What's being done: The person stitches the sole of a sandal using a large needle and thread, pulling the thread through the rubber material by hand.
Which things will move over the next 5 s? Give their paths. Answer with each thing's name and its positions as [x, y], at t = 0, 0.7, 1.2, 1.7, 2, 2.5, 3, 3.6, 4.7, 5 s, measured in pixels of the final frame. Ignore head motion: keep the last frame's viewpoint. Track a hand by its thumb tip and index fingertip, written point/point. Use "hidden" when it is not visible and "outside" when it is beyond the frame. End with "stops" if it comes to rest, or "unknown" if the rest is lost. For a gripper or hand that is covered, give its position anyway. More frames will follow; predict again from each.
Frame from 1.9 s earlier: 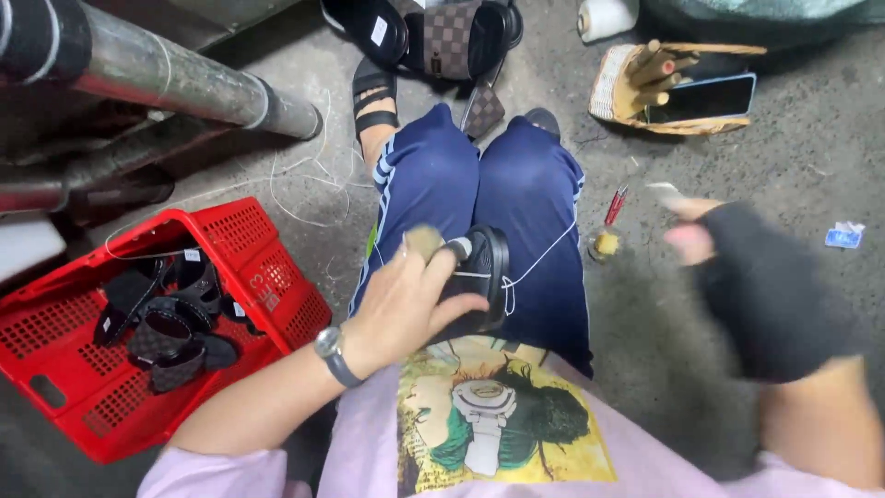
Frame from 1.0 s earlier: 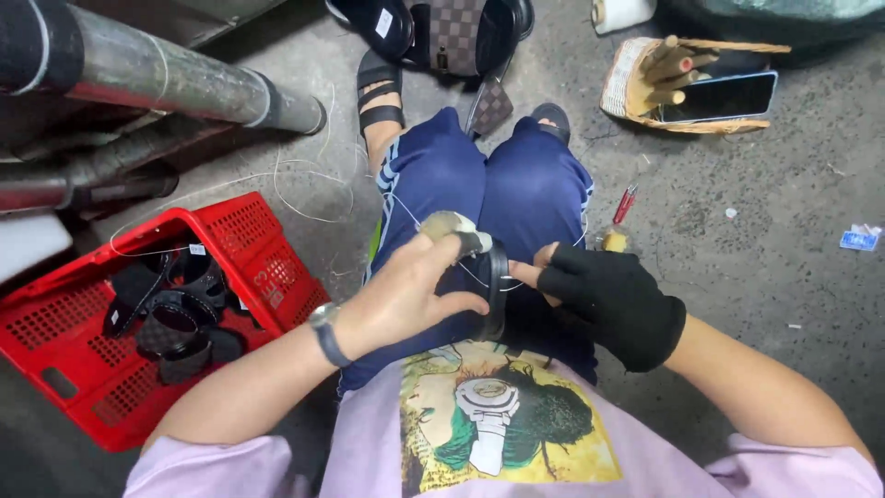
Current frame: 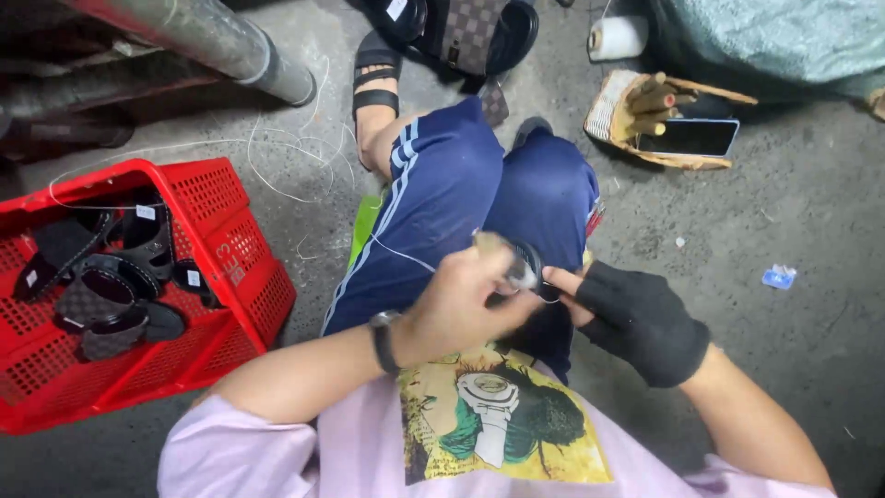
black sandal with checkered strap: [517, 274] [516, 270] [504, 272] [528, 280] [507, 271] [505, 283] [512, 336] [469, 315] [489, 315] [487, 318]
large stitching needle with handle: [548, 284] hidden hidden [560, 296] [542, 295] [518, 281] hidden hidden hidden [513, 328]
white thread: [545, 299] [524, 290] [521, 296] [522, 288] [523, 249] [505, 289] [535, 328] [509, 337] [503, 322] [495, 330]
left hand: [537, 294]/[519, 280] [514, 309]/[468, 333] [486, 322]/[458, 326] [492, 275]/[496, 302] [558, 166]/[570, 202] [497, 314]/[483, 263] [535, 368]/[537, 308] [476, 381]/[479, 380] [487, 347]/[461, 340] [478, 329]/[459, 331]
right hand: [569, 303]/[545, 269] [873, 230]/[831, 239] [588, 307]/[584, 292] [551, 291]/[542, 257] [533, 277]/[515, 249] [564, 305]/[516, 275] [559, 337]/[568, 303] [503, 329]/[505, 304] [767, 305]/[764, 286] [512, 332]/[513, 304]

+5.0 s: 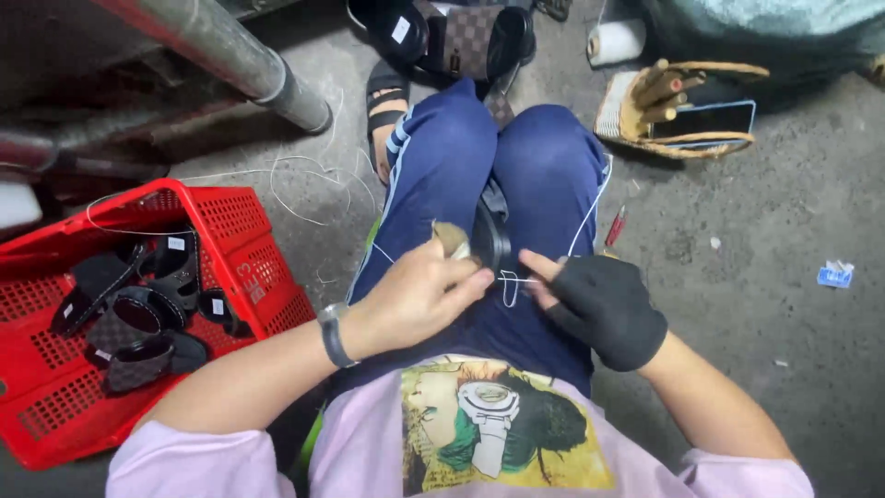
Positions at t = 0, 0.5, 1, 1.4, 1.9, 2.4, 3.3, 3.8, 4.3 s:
black sandal with checkered strap: [491, 238] [485, 210] [485, 226] [483, 223] [460, 266] [480, 295] [502, 297] [487, 293] [478, 277]
large stitching needle with handle: [528, 281] [537, 290] [520, 256] [520, 278] [519, 303] [528, 319] hidden hidden [516, 327]
white thread: [509, 282] [500, 245] [503, 262] [511, 265] [509, 297] [484, 321] [557, 277] [575, 294] [489, 319]
left hand: [489, 276]/[470, 287] [465, 207]/[470, 238] [491, 273]/[461, 254] [506, 268]/[473, 252] [467, 370]/[473, 360] [420, 341]/[409, 306] [429, 331]/[453, 300] [463, 343]/[437, 315] [479, 357]/[472, 350]
right hand: [529, 289]/[525, 250] [530, 277]/[534, 263] [553, 273]/[517, 241] [531, 270]/[516, 241] [515, 316]/[521, 291] [526, 334]/[532, 300] [503, 345]/[500, 324] [513, 343]/[506, 345] [534, 348]/[507, 321]

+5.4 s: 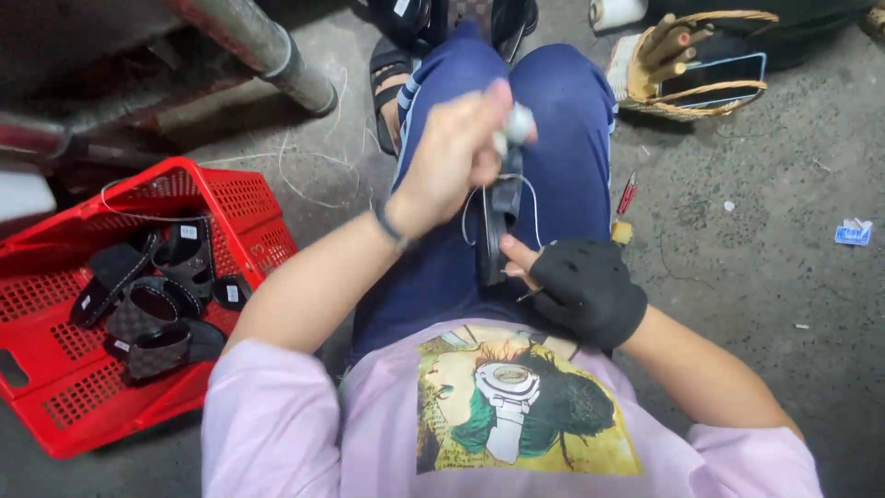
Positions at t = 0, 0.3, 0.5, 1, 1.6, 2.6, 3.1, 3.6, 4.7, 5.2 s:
black sandal with checkered strap: [499, 219] [499, 209] [497, 214] [503, 213] [501, 230] [500, 229] [506, 223] [506, 223] [506, 219] [515, 210]
large stitching needle with handle: [531, 293] [531, 261] [519, 267] [535, 276] [554, 286] [534, 291] [567, 286] hidden hidden [532, 325]
white thread: [498, 187] [475, 238] [479, 258] [471, 187] [494, 315] [482, 186] [525, 288] [533, 288] [517, 288] [498, 318]
left hand: [503, 90]/[520, 136] [408, 91]/[410, 104] [459, 219]/[427, 200] [518, 284]/[489, 259] [503, 261]/[493, 246] [507, 284]/[498, 252] [522, 313]/[502, 317] [515, 307]/[499, 308] [498, 316]/[489, 311] [516, 341]/[498, 271]
right hand: [520, 272]/[509, 239] [551, 270]/[528, 245] [541, 282]/[516, 241] [549, 295]/[532, 251] [543, 285]/[543, 261] [533, 292]/[523, 266] [572, 322]/[542, 293] [597, 309]/[580, 271] [603, 300]/[595, 294] [537, 335]/[530, 286]

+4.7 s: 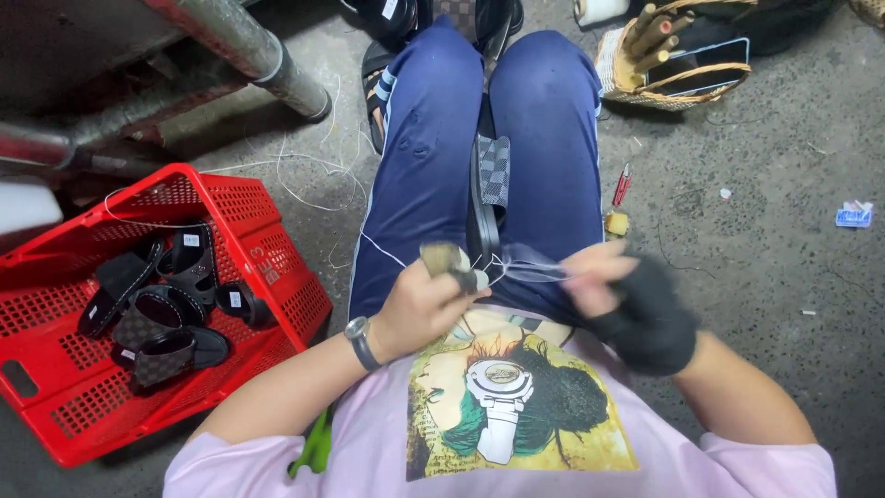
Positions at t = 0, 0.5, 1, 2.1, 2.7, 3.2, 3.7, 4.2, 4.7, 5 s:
black sandal with checkered strap: [487, 196] [496, 188] [491, 180] [490, 176] [499, 184] [491, 184] [492, 180] [490, 178] [491, 167] [496, 165]
large stitching needle with handle: hidden [520, 303] [521, 281] [509, 264] [534, 276] [529, 284] [542, 273] [534, 271] [524, 268] [519, 256]
white thread: [503, 266] [487, 298] [473, 279] [486, 276] [482, 294] [508, 289] [508, 279] [510, 287] [475, 249] [472, 238]
left hand: [486, 295]/[478, 291] [505, 320]/[485, 252] [441, 258]/[458, 275] [498, 282]/[461, 256] [490, 309]/[473, 296] [506, 294]/[491, 259] [500, 314]/[484, 313] [491, 309]/[472, 279] [457, 136]/[504, 153] [416, 90]/[426, 129]
right hand: [587, 273]/[580, 267] [527, 314]/[516, 263] [529, 274]/[517, 246] [542, 279]/[506, 241] [531, 289]/[537, 272] [541, 296]/[521, 269] [555, 297]/[523, 267] [563, 298]/[547, 255] [509, 255]/[495, 222] [517, 258]/[500, 224]

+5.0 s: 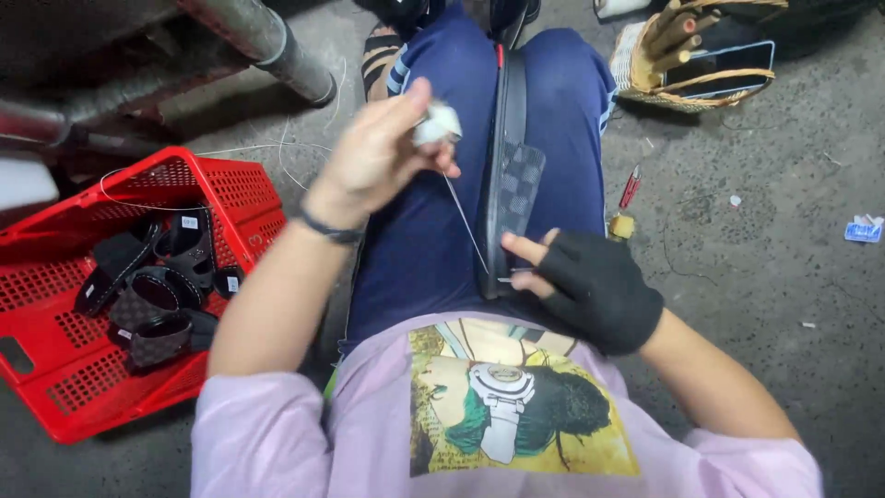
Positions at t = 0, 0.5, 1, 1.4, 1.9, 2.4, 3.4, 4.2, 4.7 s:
black sandal with checkered strap: [509, 177] [504, 174] [506, 163] [496, 175] [507, 176] [508, 164] [506, 171] [512, 162] [504, 153]
large stitching needle with handle: [526, 271] [512, 268] [531, 261] [518, 277] [534, 267] [556, 263] [600, 253] [528, 276] [520, 264]
white thread: [477, 249] [489, 277] [491, 280] [496, 279] [497, 273] [503, 284] [544, 271] [504, 276] [474, 227]
left hand: [427, 89]/[436, 130] [500, 287]/[467, 249] [502, 295]/[484, 282] [494, 293]/[479, 243] [445, 270]/[452, 215] [512, 287]/[484, 248] [517, 280]/[521, 256] [481, 277]/[455, 275] [453, 47]/[492, 79]
right hand: [522, 272]/[508, 237] [540, 293]/[508, 261] [531, 282]/[537, 261] [519, 288]/[510, 261] [563, 287]/[532, 250] [527, 289]/[503, 250] [614, 305]/[557, 270] [539, 304]/[531, 248] [507, 244]/[501, 207]

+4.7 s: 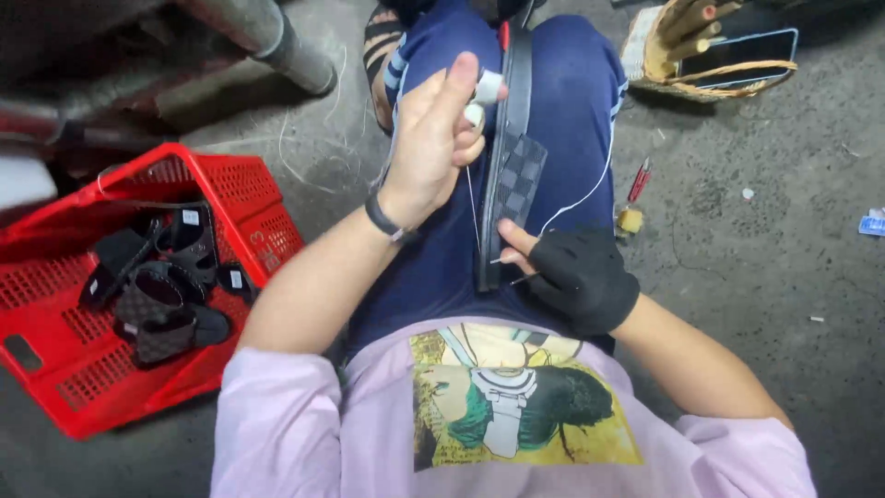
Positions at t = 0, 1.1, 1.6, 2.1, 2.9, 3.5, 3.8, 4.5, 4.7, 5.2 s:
black sandal with checkered strap: [510, 166] [525, 163] [512, 166] [508, 171] [515, 176] [510, 168] [520, 160] [510, 165] [512, 188] [510, 190]
large stitching needle with handle: [526, 278] [543, 266] [540, 270] [537, 274] [534, 274] [532, 273] [537, 245] [524, 270] [532, 296] [536, 297]
white thread: [478, 242] [506, 277] [569, 240] [522, 276] [519, 279] [484, 237] [487, 231] [486, 260] [483, 295] [524, 293]
left hand: [457, 55]/[499, 88] [507, 286]/[485, 267] [523, 281]/[507, 260] [503, 296]/[492, 313] [499, 301]/[462, 277] [486, 62]/[527, 88] [410, 48]/[410, 57] [517, 293]/[484, 249] [513, 322]/[483, 280] [473, 325]/[485, 312]
right hand: [513, 256]/[506, 220] [543, 287]/[539, 265] [569, 302]/[542, 268] [565, 290]/[542, 270] [673, 216]/[673, 193] [520, 251]/[519, 218] [549, 264]/[539, 227] [528, 293]/[525, 269] [528, 314]/[532, 290] [529, 308]/[530, 280]

